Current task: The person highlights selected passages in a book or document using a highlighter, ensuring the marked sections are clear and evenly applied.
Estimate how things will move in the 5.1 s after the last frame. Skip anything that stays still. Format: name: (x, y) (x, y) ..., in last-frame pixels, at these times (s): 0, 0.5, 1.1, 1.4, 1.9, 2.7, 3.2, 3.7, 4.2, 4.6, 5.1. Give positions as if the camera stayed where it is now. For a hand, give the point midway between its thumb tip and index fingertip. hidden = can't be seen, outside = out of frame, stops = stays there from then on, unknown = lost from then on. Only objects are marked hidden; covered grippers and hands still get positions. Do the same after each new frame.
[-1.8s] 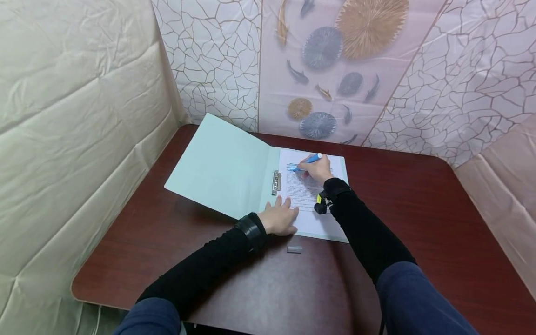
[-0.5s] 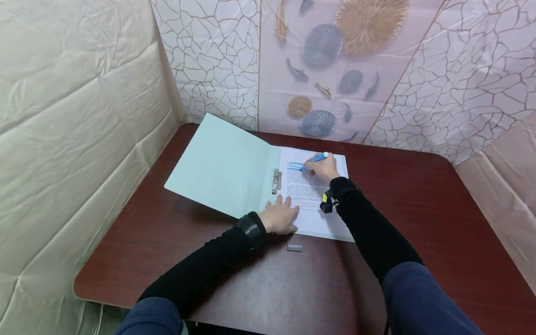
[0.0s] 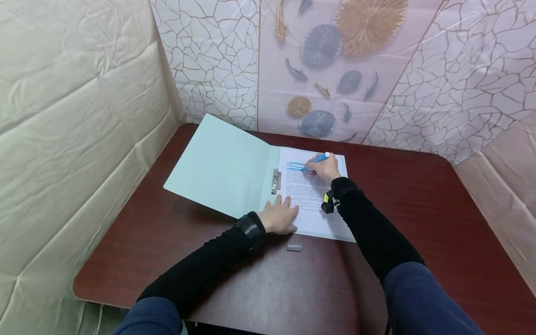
blue highlighter: (317, 160) (319, 160) (321, 161) (322, 161) (323, 161) (327, 161) (329, 161) (330, 161) (332, 161) (334, 161) (337, 162)
right hand: (312, 164) (314, 165) (315, 165) (317, 165) (318, 165) (320, 165) (323, 165) (324, 165) (327, 165) stops

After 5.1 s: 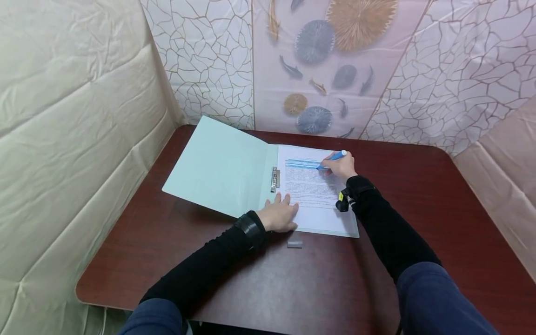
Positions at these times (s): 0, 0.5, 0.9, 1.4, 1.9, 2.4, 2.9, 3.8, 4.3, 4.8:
blue highlighter: (334, 158) (336, 159) (338, 158) (339, 159) (341, 160) (343, 160) (345, 160) (348, 161) stops
right hand: (328, 163) (331, 162) (333, 163) (334, 163) (335, 164) (337, 164) (339, 164) (342, 165) stops

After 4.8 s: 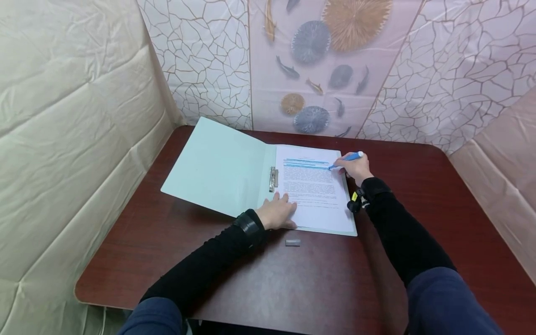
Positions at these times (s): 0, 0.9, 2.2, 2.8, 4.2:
blue highlighter: (348, 159) (376, 146) (372, 150) (351, 149) (337, 148)
left hand: (302, 215) (299, 211) (274, 207) (300, 211) unknown
right hand: (341, 161) (368, 143) (366, 147) (345, 145) (332, 147)

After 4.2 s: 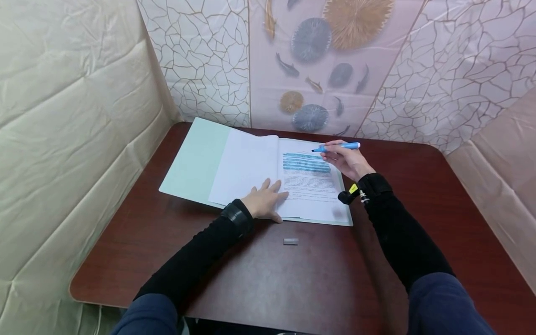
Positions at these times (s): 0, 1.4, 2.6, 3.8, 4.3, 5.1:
blue highlighter: (337, 147) (303, 162) (301, 163) (303, 164) (305, 164) (308, 164)
right hand: (331, 146) (298, 161) (296, 165) (298, 166) (300, 166) (302, 166)

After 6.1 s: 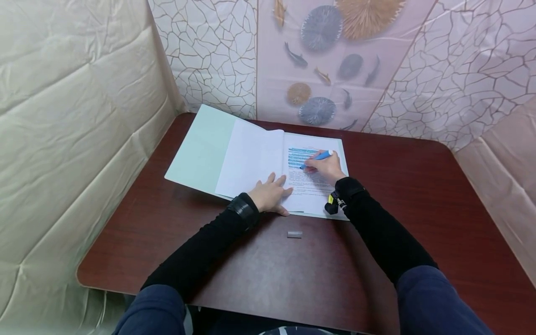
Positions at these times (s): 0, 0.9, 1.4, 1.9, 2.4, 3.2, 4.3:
blue highlighter: (318, 158) (322, 159) (325, 159) (326, 159) (327, 160) (329, 160) (333, 160)
right hand: (312, 161) (316, 161) (318, 162) (319, 162) (321, 162) (322, 163) (326, 163)

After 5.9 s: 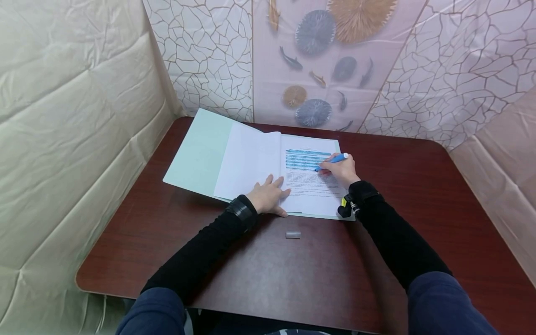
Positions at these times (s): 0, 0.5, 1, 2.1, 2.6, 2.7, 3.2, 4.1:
blue highlighter: (333, 161) (334, 162) (335, 162) (339, 162) (340, 162) (340, 162) (342, 163) (345, 163)
right hand: (327, 164) (328, 164) (329, 164) (333, 165) (333, 165) (334, 165) (336, 165) (339, 165)

